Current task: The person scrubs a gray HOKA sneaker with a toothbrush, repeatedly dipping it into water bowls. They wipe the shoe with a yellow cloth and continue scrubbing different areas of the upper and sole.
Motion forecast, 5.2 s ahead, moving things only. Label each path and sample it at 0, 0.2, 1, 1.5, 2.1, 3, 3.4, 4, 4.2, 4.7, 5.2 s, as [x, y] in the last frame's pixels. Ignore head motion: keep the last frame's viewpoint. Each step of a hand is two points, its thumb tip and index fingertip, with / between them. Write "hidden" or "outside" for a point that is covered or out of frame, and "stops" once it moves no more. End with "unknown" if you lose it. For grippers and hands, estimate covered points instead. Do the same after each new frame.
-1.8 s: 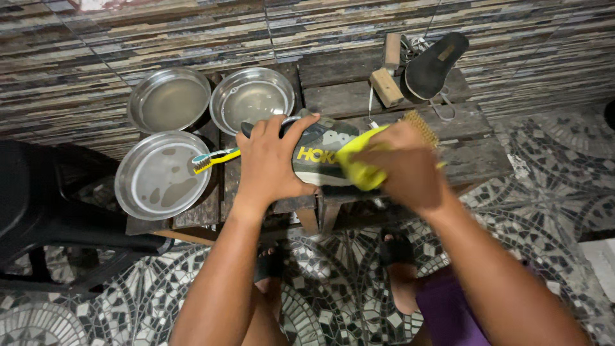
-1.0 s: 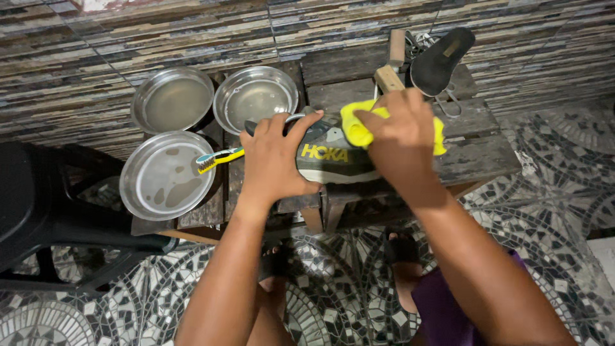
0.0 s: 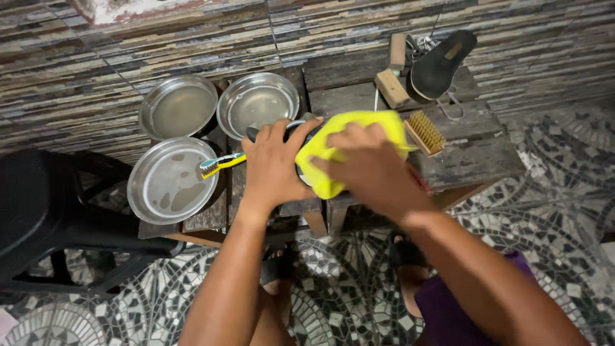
gray HOKA sneaker: [309, 154] [321, 156] [322, 155] [327, 155] [326, 155] [300, 170] [295, 176] [291, 195] [285, 199] [273, 204] [266, 203]
yellow cloth: [348, 144] [369, 129] [423, 150] [483, 144] [467, 158] [453, 147] stops
red toothbrush: [417, 176] [417, 176] [417, 176] [417, 176] [417, 176] [372, 136] [265, 167] [20, 243] [55, 216] [138, 182] [135, 184]
left hand: [319, 195]/[318, 122] [319, 196]/[319, 120] [316, 197]/[318, 119] [320, 197]/[319, 119] [318, 197]/[319, 119] [295, 208]/[290, 138] [301, 195]/[267, 137] [285, 202]/[262, 173] [274, 207]/[255, 178] [263, 206]/[241, 175] [259, 204]/[242, 175]
right hand: [328, 169]/[317, 165] [358, 134]/[351, 132] [422, 150]/[414, 133] [486, 138]/[501, 106] [442, 139]/[457, 118] [414, 148]/[426, 147] [365, 148]/[366, 141] [287, 155]/[287, 147] [252, 150]/[251, 143] [213, 149]/[217, 146] [215, 148]/[219, 146]

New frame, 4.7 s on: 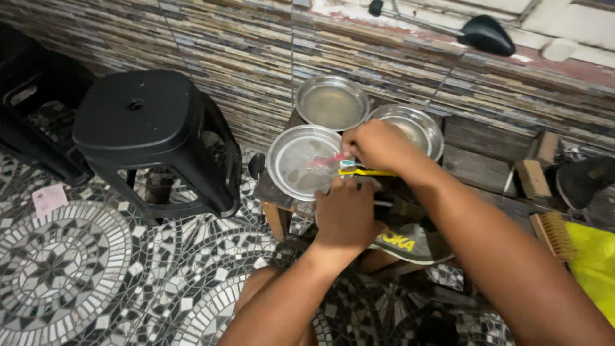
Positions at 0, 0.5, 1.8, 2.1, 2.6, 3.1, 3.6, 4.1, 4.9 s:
red toothbrush: [336, 159] [333, 159] [340, 131] [359, 153] [353, 160] [391, 146] [427, 136] [446, 119] [436, 147]
right hand: [350, 152]/[351, 151] [350, 152]/[351, 152] [364, 138]/[372, 150] [355, 150]/[374, 160] [365, 160]/[379, 169] [404, 146]/[410, 151] [435, 141]/[442, 143] [452, 137]/[454, 156] [449, 157]/[445, 172]

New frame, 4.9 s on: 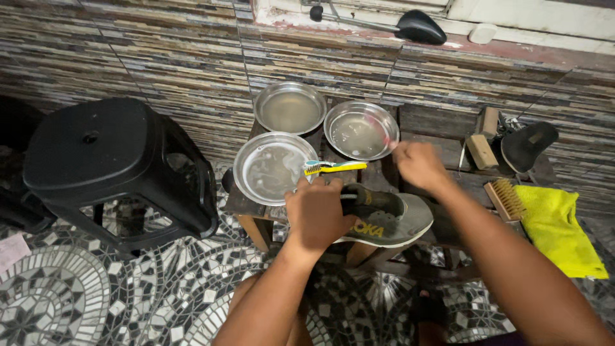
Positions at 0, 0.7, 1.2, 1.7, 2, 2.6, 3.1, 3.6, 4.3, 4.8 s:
gray HOKA sneaker: [365, 215] [366, 216] [384, 219] [404, 211] [423, 207] [440, 220] [455, 214] [442, 212] [427, 209] [429, 210]
red toothbrush: [383, 135] [403, 111] [398, 116] [433, 123] [505, 191] [522, 226] [528, 227] [519, 229] [470, 224] [472, 220]
left hand: [354, 220]/[336, 190] [353, 222]/[338, 191] [376, 222]/[363, 190] [419, 197]/[379, 177] [435, 192]/[395, 175] [447, 211]/[429, 179] [465, 204]/[451, 180] [445, 201]/[433, 180] [430, 199]/[424, 179] [436, 195]/[423, 180]
right hand: [401, 142]/[401, 156] [413, 133]/[403, 147] [411, 137]/[410, 149] [445, 148]/[442, 157] [533, 197]/[518, 184] [532, 225]/[539, 219] [536, 229]/[546, 224] [532, 232]/[538, 224] [483, 222]/[490, 220] [494, 218]/[500, 215]

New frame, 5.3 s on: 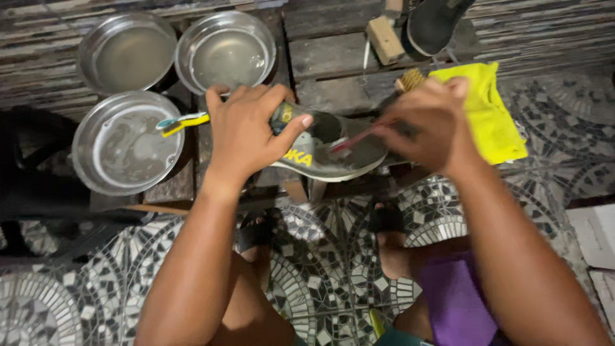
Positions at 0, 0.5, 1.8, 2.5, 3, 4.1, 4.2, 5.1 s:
red toothbrush: [361, 136] [369, 154] [389, 138] [394, 136] [375, 140] [378, 107] [371, 118] [382, 111]
left hand: [309, 122]/[291, 107] [310, 120]/[286, 108] [307, 116]/[275, 112] stops
right hand: [378, 130]/[386, 123] [380, 145]/[389, 140] [402, 136]/[407, 124] [402, 132]/[414, 126] [388, 134]/[394, 130] [385, 106]/[394, 99] [379, 115]/[386, 106] [394, 110]/[401, 104]

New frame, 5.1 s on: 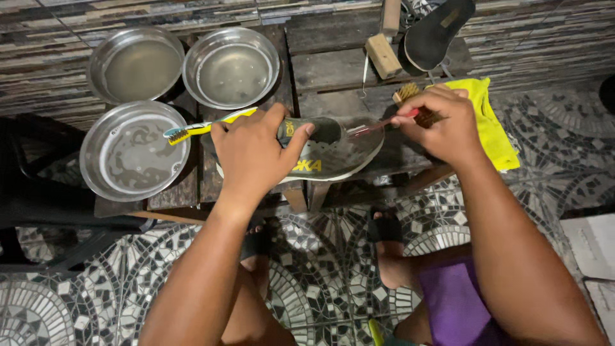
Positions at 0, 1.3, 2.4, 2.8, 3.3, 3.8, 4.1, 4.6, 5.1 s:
red toothbrush: [382, 123] [380, 134] [386, 137] [359, 159] [376, 152] [387, 149] [375, 154] [386, 152] [390, 136]
left hand: [305, 128]/[284, 120] [307, 129]/[282, 122] [307, 129]/[284, 120] [306, 131]/[283, 120] [307, 129]/[284, 120] [306, 129]/[284, 121] [307, 130]/[283, 121] [307, 132]/[284, 124] [313, 124]/[296, 129]
right hand: [394, 122]/[400, 116] [388, 131]/[397, 122] [392, 134]/[400, 129] [368, 156]/[374, 148] [385, 149]/[393, 140] [396, 143]/[404, 136] [387, 150]/[395, 142] [393, 150]/[399, 140] [393, 134]/[396, 128]

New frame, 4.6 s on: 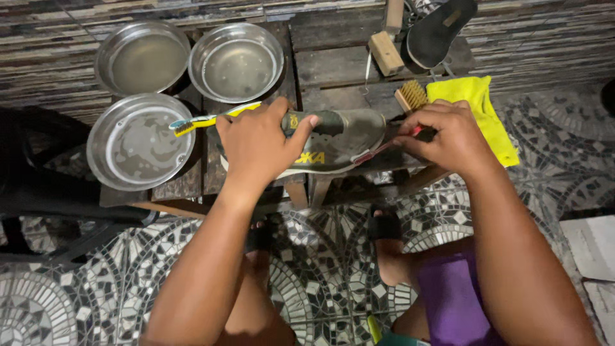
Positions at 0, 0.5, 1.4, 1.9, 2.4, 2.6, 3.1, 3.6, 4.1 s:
red toothbrush: [387, 145] [391, 129] [374, 139] [380, 125] [356, 138] [371, 124] [354, 142] [373, 131] [375, 124]
left hand: [310, 123]/[287, 115] [316, 116]/[299, 122] stops
right hand: [395, 143]/[401, 134] [394, 128]/[398, 121] [386, 134]/[389, 123] [392, 120]/[397, 112] [366, 130]/[374, 126] [383, 117]/[390, 109] [363, 135]/[369, 129] [385, 125]/[392, 118] [393, 121]/[396, 116]

